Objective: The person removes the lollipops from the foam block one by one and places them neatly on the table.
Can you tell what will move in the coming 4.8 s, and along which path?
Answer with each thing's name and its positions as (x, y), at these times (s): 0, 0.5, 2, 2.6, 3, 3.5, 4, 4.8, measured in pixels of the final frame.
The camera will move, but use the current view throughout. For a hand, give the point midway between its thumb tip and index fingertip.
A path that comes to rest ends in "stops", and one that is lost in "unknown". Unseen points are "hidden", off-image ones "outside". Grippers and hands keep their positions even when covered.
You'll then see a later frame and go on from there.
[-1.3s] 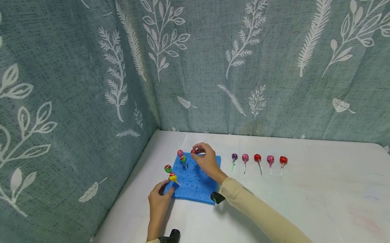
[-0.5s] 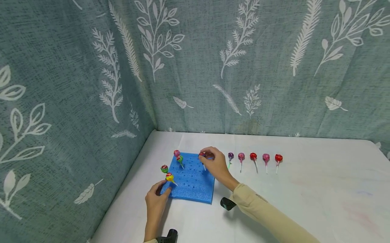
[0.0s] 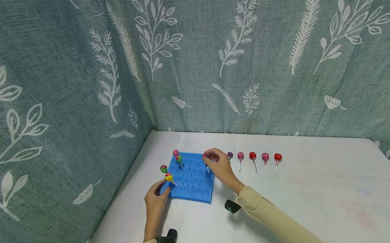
purple lollipop: (206, 156) (208, 158) (219, 167) (221, 171) (223, 173) (225, 174) stops
right hand: (198, 156) (202, 156) (213, 164) (216, 168) (218, 169) (220, 171) stops

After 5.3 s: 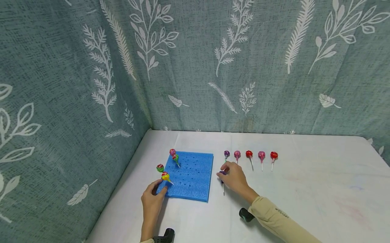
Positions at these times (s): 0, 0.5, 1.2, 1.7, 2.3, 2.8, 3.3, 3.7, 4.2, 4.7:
yellow lollipop: (165, 176) (165, 176) (165, 176) (165, 176) (165, 176) (164, 179) (166, 180) (170, 173) (175, 170) (185, 167)
right hand: (214, 172) (212, 168) (196, 166) (180, 169) (163, 172) (156, 179) (157, 181) (162, 173) (165, 169) (177, 166)

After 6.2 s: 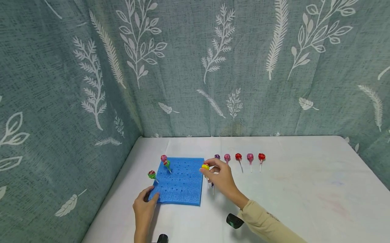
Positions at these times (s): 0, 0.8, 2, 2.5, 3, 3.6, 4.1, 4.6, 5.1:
yellow lollipop: (205, 167) (223, 174) (229, 180) stops
right hand: (197, 166) (214, 172) (220, 179) (219, 179) (220, 170) (210, 166) (196, 164) (183, 163) (174, 162)

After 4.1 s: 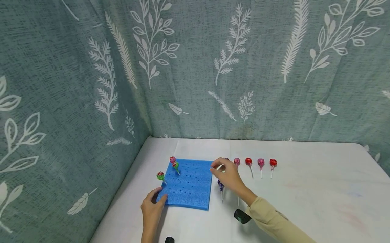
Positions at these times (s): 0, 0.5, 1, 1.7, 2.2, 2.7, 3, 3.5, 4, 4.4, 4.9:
right hand: (206, 168) (193, 165) (184, 164) (175, 164) (168, 164) (166, 168) (165, 168) (168, 169) (171, 168) (171, 167) (171, 163)

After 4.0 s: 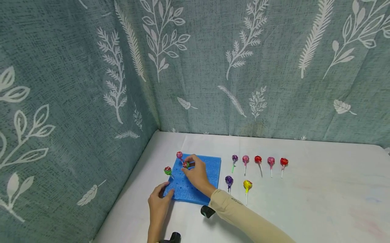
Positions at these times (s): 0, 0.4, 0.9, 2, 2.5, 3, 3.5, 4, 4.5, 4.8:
green and red lollipop: (186, 165) (185, 163) (187, 160) (213, 157) (230, 160) (242, 161) (252, 165) (260, 170) (265, 178) (264, 182)
right hand: (179, 164) (178, 162) (179, 158) (204, 156) (220, 158) (231, 159) (241, 162) (249, 167) (254, 174) (253, 179)

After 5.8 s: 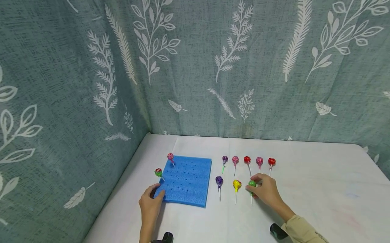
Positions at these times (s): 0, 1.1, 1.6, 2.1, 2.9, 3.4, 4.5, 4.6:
right hand: (243, 183) (231, 173) (215, 168) (205, 165) (187, 160) (177, 157) (165, 159) (166, 159)

